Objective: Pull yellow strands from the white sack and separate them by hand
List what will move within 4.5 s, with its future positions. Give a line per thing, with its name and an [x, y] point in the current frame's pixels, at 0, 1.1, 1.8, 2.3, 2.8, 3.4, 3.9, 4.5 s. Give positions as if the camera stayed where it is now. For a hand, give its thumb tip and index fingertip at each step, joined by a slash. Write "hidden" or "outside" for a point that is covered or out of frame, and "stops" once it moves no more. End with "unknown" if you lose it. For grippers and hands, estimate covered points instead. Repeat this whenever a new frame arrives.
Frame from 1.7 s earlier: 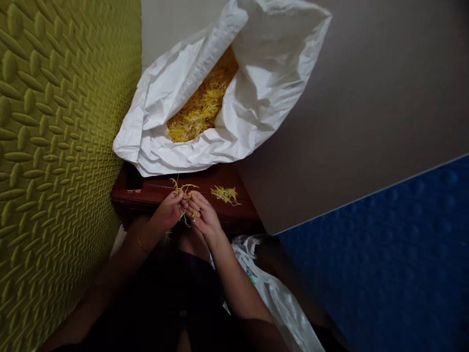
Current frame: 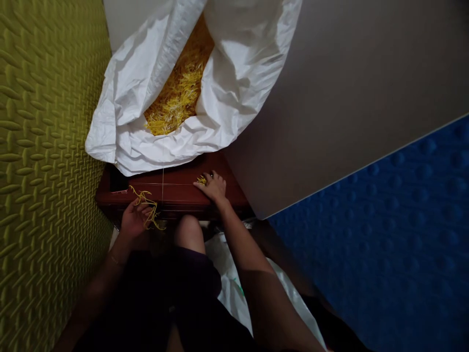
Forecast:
stripped yellow strands: [146, 206] [156, 205] hidden hidden hidden hidden hidden hidden
tangled cluster of yellow strands: hidden hidden hidden hidden [169, 114] [172, 165] [177, 186] [164, 189]
left hand: [140, 200]/[138, 204] [149, 199]/[149, 202] unknown

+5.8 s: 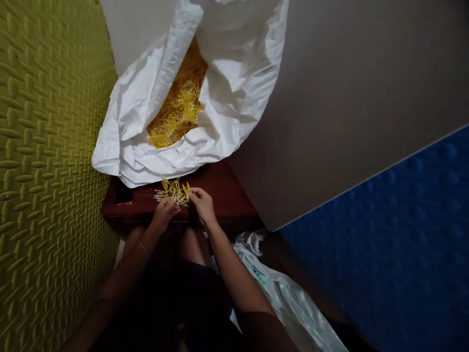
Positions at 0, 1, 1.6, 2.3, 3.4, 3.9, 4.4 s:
tangled cluster of yellow strands: [174, 194] [184, 195] [174, 193] [178, 197] [188, 191] [182, 199] [193, 194]
left hand: [177, 201]/[175, 199] [170, 201]/[167, 198] [181, 199]/[180, 200] [170, 195]/[169, 196] [170, 190]/[188, 198] [179, 195]/[183, 193] [189, 191]/[192, 184]
right hand: [188, 193]/[188, 191] [197, 192]/[198, 193] [186, 194]/[187, 194] [188, 192]/[187, 192] [202, 183]/[202, 183] [197, 206]/[197, 197] [208, 196]/[208, 188]

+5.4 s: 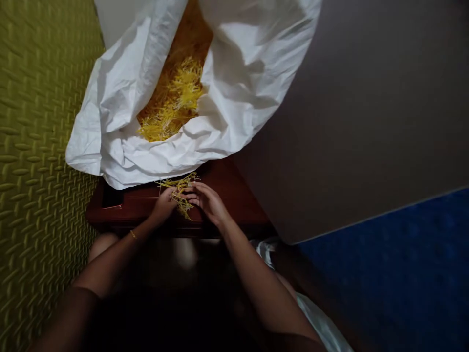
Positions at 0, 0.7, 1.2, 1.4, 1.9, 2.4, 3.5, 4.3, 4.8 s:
tangled cluster of yellow strands: [181, 194] [181, 191] [191, 189] [192, 190] [181, 191] [179, 192] [182, 192] [179, 198] [180, 200]
left hand: [184, 199]/[183, 193] [170, 198]/[181, 187] [179, 199]/[182, 192] [175, 193]/[173, 187] [178, 191]/[176, 183] [172, 192]/[170, 187] [179, 190]/[185, 182] [177, 191]/[179, 189] [180, 192]/[182, 192]
right hand: [194, 188]/[190, 186] [188, 191]/[190, 189] [212, 181]/[218, 180] [216, 182]/[221, 180] [188, 196]/[188, 196] [200, 187]/[200, 186] [192, 189]/[188, 190] [190, 187]/[186, 185] [186, 191]/[185, 190]

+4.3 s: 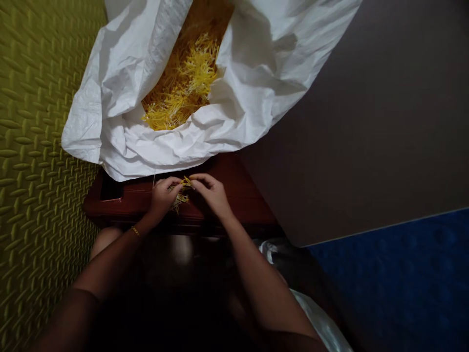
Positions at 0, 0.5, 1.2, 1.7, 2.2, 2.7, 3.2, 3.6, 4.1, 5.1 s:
tangled cluster of yellow strands: [182, 193] [183, 195] [182, 198] [185, 201] [186, 204] [185, 207] [182, 205] [184, 206] [184, 208] [184, 204]
right hand: [196, 180]/[191, 179] [191, 185]/[189, 185] [222, 186]/[222, 188] [192, 185]/[188, 185] [193, 183]/[190, 183] [191, 184]/[188, 186] [218, 178]/[215, 178] [208, 181]/[206, 177] [188, 184]/[187, 183] [190, 182]/[188, 182]

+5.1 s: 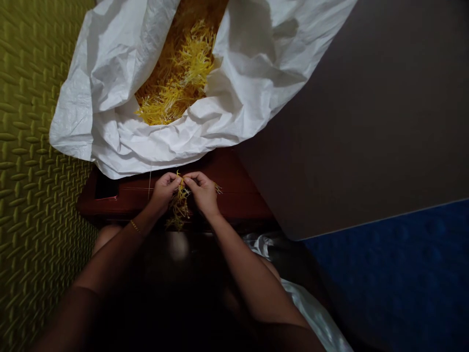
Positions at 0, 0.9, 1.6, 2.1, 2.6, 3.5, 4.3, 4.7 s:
tangled cluster of yellow strands: [180, 201] [193, 197] [193, 188] [197, 185] stops
thin white string: [149, 184] [149, 184] [148, 186] [154, 207] [143, 218] [116, 219] [105, 217] [124, 218]
left hand: [183, 179]/[180, 182] [185, 182]/[186, 182] [151, 194]/[152, 189] [149, 176]/[161, 166] [143, 157]/[150, 174] [89, 128]/[117, 158] [79, 127]/[106, 164] [126, 161]/[140, 179]
right hand: [186, 179]/[185, 179] [203, 167]/[203, 169] [208, 167]/[214, 153] [148, 251]/[139, 242] [140, 287]/[124, 278] [128, 273]/[122, 267] [127, 249]/[126, 233] [143, 221]/[144, 207]

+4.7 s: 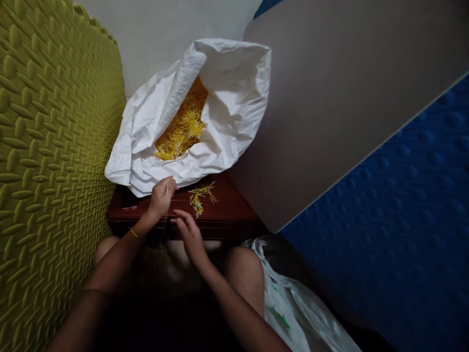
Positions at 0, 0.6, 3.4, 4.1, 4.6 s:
tangled cluster of yellow strands: [201, 198] [201, 198] [191, 194] [184, 200] [193, 204]
thin white string: [166, 216] [183, 207] [173, 202] stops
left hand: [173, 180]/[177, 191] [190, 189]/[192, 187] unknown
right hand: [179, 218]/[175, 211] [180, 171]/[176, 171] [202, 188]/[196, 185] [216, 189]/[212, 189] [196, 209]/[196, 204]

